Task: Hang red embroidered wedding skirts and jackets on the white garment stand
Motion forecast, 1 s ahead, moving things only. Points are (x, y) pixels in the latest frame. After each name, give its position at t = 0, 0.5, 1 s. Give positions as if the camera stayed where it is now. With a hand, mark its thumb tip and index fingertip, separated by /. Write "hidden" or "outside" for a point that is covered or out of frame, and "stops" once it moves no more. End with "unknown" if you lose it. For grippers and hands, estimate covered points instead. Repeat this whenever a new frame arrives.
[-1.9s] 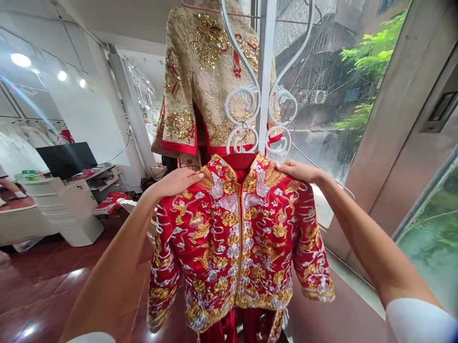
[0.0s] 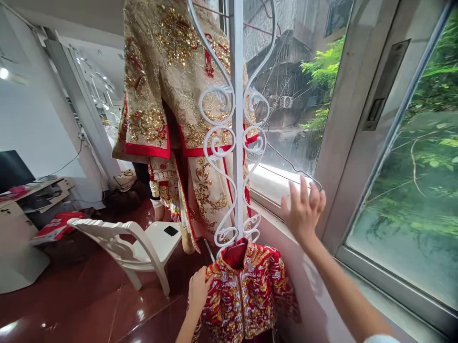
white wire hanger: (285, 170) (275, 163) (262, 154)

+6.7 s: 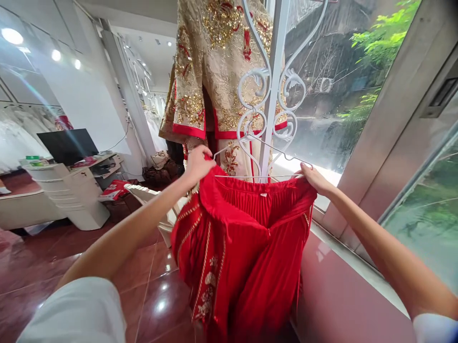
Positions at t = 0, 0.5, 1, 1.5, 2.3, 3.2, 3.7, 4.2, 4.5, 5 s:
white wire hanger: (259, 159) (259, 158) (267, 162) (258, 159) (258, 161) (246, 158) (242, 157) (237, 157) (241, 159) (250, 159)
red pleated skirt with gold embroidery: (245, 250) (251, 247) (261, 239) (258, 232) (253, 250) (255, 246) (234, 241) (218, 244) (234, 241) (255, 244)
right hand: (298, 161)/(293, 177) (303, 155)/(299, 171) (327, 152)/(326, 148) (314, 172)/(305, 161) (328, 129)/(325, 138) (238, 135)/(251, 140) (236, 137)/(248, 141) (233, 135)/(244, 147) (239, 139)/(247, 147) (251, 135)/(257, 147)

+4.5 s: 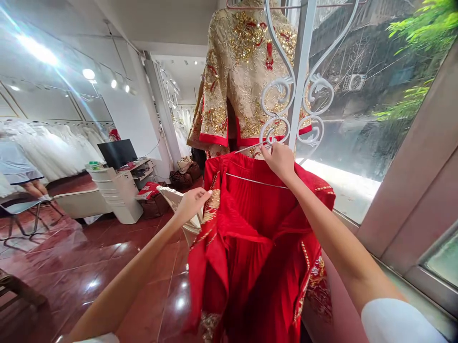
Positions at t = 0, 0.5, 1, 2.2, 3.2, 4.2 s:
white wire hanger: (262, 164) (271, 164) (271, 164) (284, 164) (289, 163) (278, 163)
red pleated skirt with gold embroidery: (256, 246) (277, 251) (263, 248) (274, 246) (275, 250) (271, 246)
left hand: (212, 193)/(208, 198) (219, 191)/(221, 198) (216, 160)/(209, 163) (239, 128)/(241, 138) (219, 182)/(213, 193) (244, 152)/(245, 158)
right hand: (261, 145)/(269, 152) (273, 141)/(279, 153) (275, 142)/(279, 153) (255, 153)/(251, 155) (249, 162)/(248, 170) (323, 167)/(317, 165)

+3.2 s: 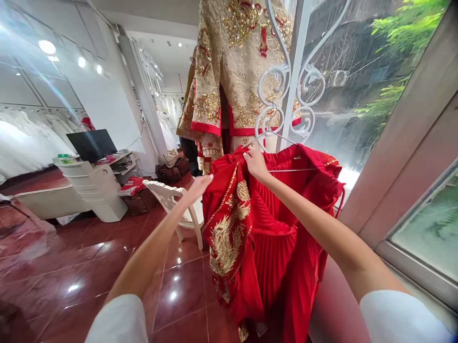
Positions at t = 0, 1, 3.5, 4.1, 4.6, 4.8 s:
white wire hanger: (283, 154) (272, 154) (269, 152) (263, 157) stops
red pleated skirt with gold embroidery: (270, 236) (266, 233) (263, 231) (261, 231) (267, 233) (266, 238)
left hand: (214, 173)/(207, 185) (239, 143)/(239, 150) (266, 171)/(267, 166) (272, 176)/(271, 177) (234, 201)/(226, 196) (223, 199)/(221, 206)
right hand: (244, 153)/(244, 161) (314, 158)/(308, 156) unknown

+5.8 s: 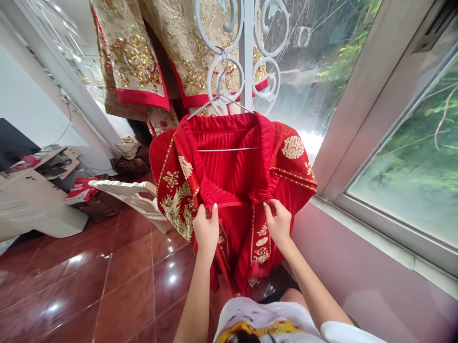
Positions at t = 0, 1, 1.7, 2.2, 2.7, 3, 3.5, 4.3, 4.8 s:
red pleated skirt with gold embroidery: (233, 205) (236, 200) (238, 198) (238, 197) (243, 201) (241, 202) (239, 202) stops
left hand: (215, 205)/(215, 212) (220, 224)/(228, 227) (234, 209)/(237, 209) (226, 215)/(228, 212) (229, 218)/(230, 221) (230, 216)/(229, 219) (227, 221)/(223, 221) (229, 221)/(228, 218) (232, 211)/(228, 216)
right hand: (265, 204)/(263, 201) (235, 222)/(239, 222) (235, 225)/(242, 226) (233, 224)/(234, 227) (233, 227)/(234, 227) (231, 227)/(232, 225) (230, 228)/(233, 227) (234, 229)/(238, 229) (239, 229)/(243, 232)

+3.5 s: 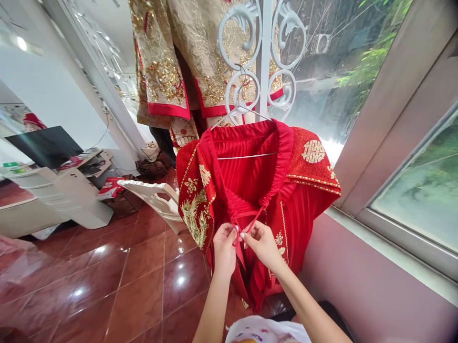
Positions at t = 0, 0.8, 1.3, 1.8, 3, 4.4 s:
left hand: (238, 227)/(233, 227) (239, 228)/(238, 224) (243, 218)/(239, 222) (221, 227)/(215, 231) unknown
right hand: (240, 235)/(244, 235) (244, 237)/(248, 237) (249, 237)/(253, 241) (250, 236)/(252, 237) (301, 170)/(298, 171) (270, 172)/(270, 175)

